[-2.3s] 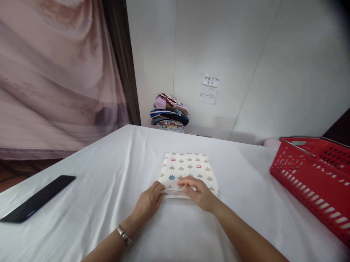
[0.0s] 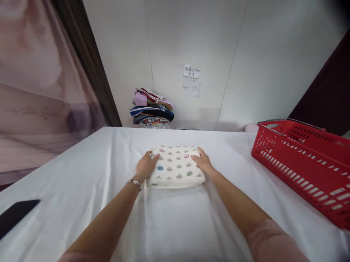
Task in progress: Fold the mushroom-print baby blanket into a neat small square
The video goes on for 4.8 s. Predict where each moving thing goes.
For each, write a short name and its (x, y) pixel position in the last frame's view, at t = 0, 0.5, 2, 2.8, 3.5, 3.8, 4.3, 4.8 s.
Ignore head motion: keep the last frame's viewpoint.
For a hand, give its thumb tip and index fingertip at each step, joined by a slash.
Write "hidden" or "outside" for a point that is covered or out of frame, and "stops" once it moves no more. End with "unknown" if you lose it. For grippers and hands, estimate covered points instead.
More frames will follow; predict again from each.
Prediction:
mushroom-print baby blanket: (176, 166) (176, 161) (175, 163) (174, 163) (175, 181) (177, 190) stops
left hand: (158, 154)/(152, 152) (163, 156)/(157, 151) (177, 186)/(179, 176) (145, 175)/(155, 168) (137, 152)/(144, 149) (152, 162)/(155, 168) (155, 166)/(149, 157) (164, 165)/(166, 166)
right hand: (193, 156)/(198, 148) (201, 158)/(203, 156) (199, 173)/(200, 163) (201, 173)/(192, 167) (211, 151)/(207, 144) (199, 161)/(198, 160) (197, 164)/(198, 154) (188, 163)/(188, 165)

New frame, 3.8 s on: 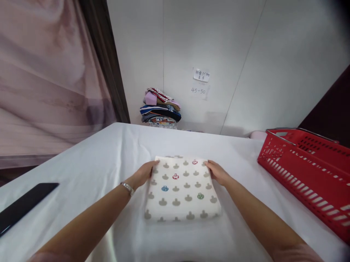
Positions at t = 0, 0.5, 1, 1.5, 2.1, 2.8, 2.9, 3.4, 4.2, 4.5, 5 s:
left hand: (160, 159)/(162, 166) (162, 164)/(157, 155) (170, 164)/(172, 165) (172, 166)/(173, 165) (173, 165)/(172, 167) (173, 164)/(175, 163) (174, 163)/(174, 164) (174, 164)/(176, 165) (174, 164)/(176, 165) (173, 160)/(176, 157) (173, 158)/(175, 159)
right hand: (204, 162)/(203, 162) (202, 166)/(203, 156) (193, 164)/(193, 166) (192, 165)/(191, 167) (192, 165)/(193, 166) (192, 165)/(192, 167) (192, 165)/(192, 168) (192, 166)/(192, 168) (191, 164)/(190, 163) (190, 160)/(190, 160) (188, 160)/(188, 161)

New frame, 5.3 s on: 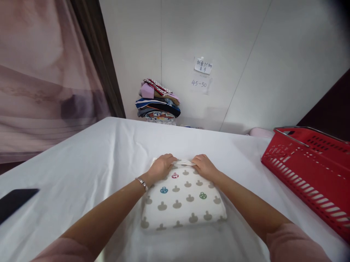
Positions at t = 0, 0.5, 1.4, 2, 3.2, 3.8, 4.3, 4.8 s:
mushroom-print baby blanket: (183, 194) (183, 193) (182, 190) (182, 190) (193, 184) (194, 186) stops
left hand: (172, 165)/(178, 162) (175, 161)/(175, 161) (173, 158)/(175, 157) (177, 169)/(176, 160) (170, 175)/(168, 182) (170, 175)/(169, 175) (171, 175)/(173, 170) (172, 176)/(171, 176)
right hand: (194, 165)/(191, 165) (192, 162)/(191, 162) (179, 172)/(177, 162) (190, 158)/(191, 153) (198, 161)/(196, 154) (182, 156)/(176, 156) (179, 154)/(175, 156) (180, 156)/(174, 159)

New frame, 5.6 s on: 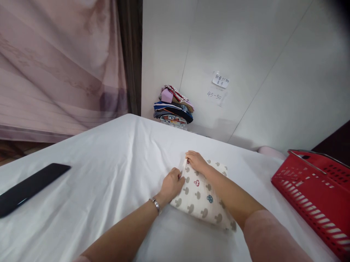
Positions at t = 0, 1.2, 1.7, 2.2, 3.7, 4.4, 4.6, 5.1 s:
mushroom-print baby blanket: (203, 192) (203, 186) (201, 184) (199, 184) (203, 181) (206, 182) stops
left hand: (181, 177)/(180, 180) (182, 173)/(181, 171) (195, 173)/(191, 162) (195, 173)/(191, 162) (192, 171)/(189, 163) (190, 191)/(183, 195) (192, 194)/(184, 198) (186, 191)/(180, 199)
right hand: (189, 159)/(185, 159) (204, 224)/(198, 198) (210, 198)/(207, 185) (217, 162)/(219, 159) (214, 192)/(210, 182) (231, 196)/(230, 187) (231, 196)/(231, 187) (229, 198)/(229, 187)

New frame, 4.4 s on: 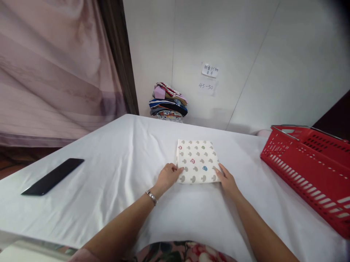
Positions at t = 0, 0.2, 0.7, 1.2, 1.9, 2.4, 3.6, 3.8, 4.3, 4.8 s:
left hand: (182, 168)/(176, 172) (183, 170)/(177, 174) (179, 169)/(175, 176) (179, 164)/(177, 170) (181, 158)/(178, 161) (180, 154)/(178, 160) (188, 150)/(187, 144) (189, 151)/(187, 145) (188, 150)/(186, 145) (180, 154)/(175, 146)
right hand: (217, 169)/(219, 164) (217, 169)/(219, 164) (215, 171)/(218, 164) (216, 171)/(217, 165) (216, 171)/(217, 165) (216, 171)/(218, 165) (194, 158)/(196, 151) (195, 153)/(196, 147) (200, 151)/(202, 146) (219, 170)/(220, 159)

